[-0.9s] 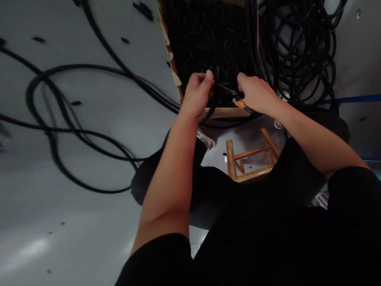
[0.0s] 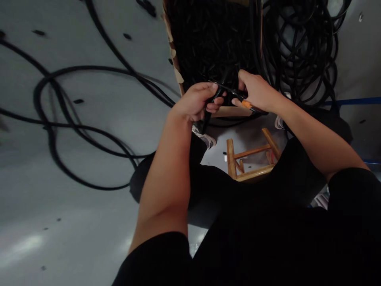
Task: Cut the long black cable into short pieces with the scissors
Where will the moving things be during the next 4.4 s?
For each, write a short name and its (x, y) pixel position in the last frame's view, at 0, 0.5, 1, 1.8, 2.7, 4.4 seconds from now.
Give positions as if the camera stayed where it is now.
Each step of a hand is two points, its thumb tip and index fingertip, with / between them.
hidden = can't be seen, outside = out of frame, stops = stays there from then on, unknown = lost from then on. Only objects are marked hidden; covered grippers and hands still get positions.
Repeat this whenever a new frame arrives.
orange and black scissors: (238, 96) (237, 94) (240, 92) (241, 92) (243, 90) hidden
long black cable: (207, 114) (218, 99) (206, 105) (210, 81) (204, 107) (222, 86)
left hand: (224, 80)/(219, 96) (232, 83)/(221, 90) (224, 75)/(219, 90) (224, 72)/(216, 71) (227, 77)/(226, 91) (231, 81)/(228, 85)
right hand: (236, 102)/(238, 91) (234, 99)/(240, 90) (238, 96)/(243, 86) (240, 96)/(244, 88) (230, 99)/(246, 86) unknown

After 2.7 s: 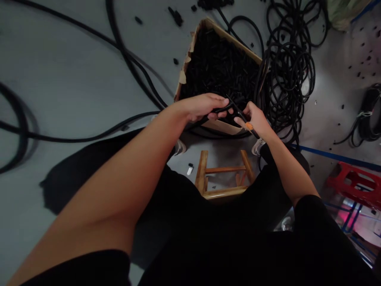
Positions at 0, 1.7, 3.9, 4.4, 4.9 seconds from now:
orange and black scissors: (242, 117) hidden (248, 114) (250, 114) (242, 119)
long black cable: (205, 118) (226, 108) (213, 120) (209, 115) (214, 117)
left hand: (235, 104)/(229, 113) (234, 107)/(232, 109) (238, 101)/(234, 109) (229, 101)/(228, 107) (236, 97)/(230, 94)

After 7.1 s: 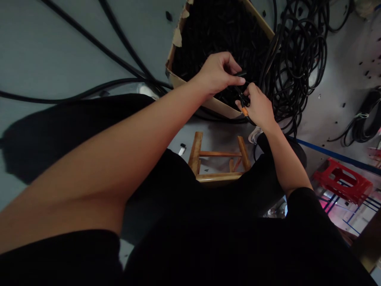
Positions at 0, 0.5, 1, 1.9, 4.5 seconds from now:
orange and black scissors: (243, 102) (250, 94) (249, 95) (248, 95) (287, 109)
long black cable: (233, 78) (236, 82) (237, 87) (234, 82) (203, 113)
left hand: (244, 81)/(237, 70) (240, 89)/(239, 84) (240, 86)/(237, 88) (239, 89)/(237, 85) (219, 89)/(219, 96)
right hand: (230, 99)/(243, 96) (237, 92)/(248, 94) (234, 94)/(248, 93) (231, 94)/(245, 94) (283, 111)/(286, 105)

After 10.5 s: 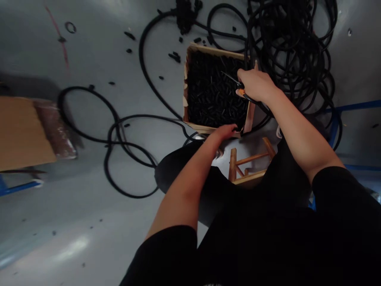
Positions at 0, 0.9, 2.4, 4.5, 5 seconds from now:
orange and black scissors: (239, 85) (222, 102) (209, 112) (186, 129) (175, 116)
long black cable: (199, 136) (190, 99) (183, 99) (149, 141) (140, 135)
cardboard box of cable pieces: (218, 90) (220, 104) stops
left hand: (237, 128)/(237, 126) (194, 99)/(199, 96) (192, 101)/(196, 106) (176, 126)/(181, 120) (171, 117)/(176, 112)
right hand: (240, 92)/(240, 86) (227, 110)/(227, 98) (234, 131)/(215, 124) (261, 123)/(256, 114) (278, 152)/(271, 141)

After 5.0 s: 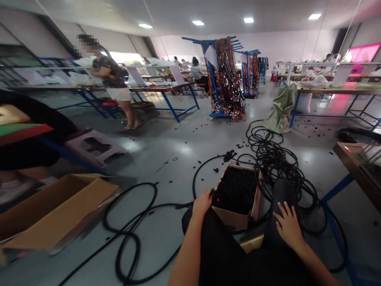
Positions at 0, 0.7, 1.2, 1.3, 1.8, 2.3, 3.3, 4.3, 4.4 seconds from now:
orange and black scissors: (213, 195) (214, 203) (218, 205) (218, 205) (227, 197) (243, 191) (244, 188) stops
long black cable: (189, 205) (189, 211) (193, 210) (193, 210) (218, 193) (232, 189) stops
left hand: (211, 194)/(214, 193) (209, 201)/(211, 198) (213, 202)/(215, 199) (213, 203)/(216, 200) (221, 194)/(222, 193) (238, 188)/(238, 191) (236, 185)/(233, 189) stops
right hand: (279, 223)/(272, 215) (273, 234)/(267, 230) (274, 240)/(269, 235) (276, 241)/(270, 236) (273, 208)/(272, 197) (242, 199)/(240, 192) (240, 196)/(242, 187) (245, 190)/(243, 186) (245, 190)/(244, 186)

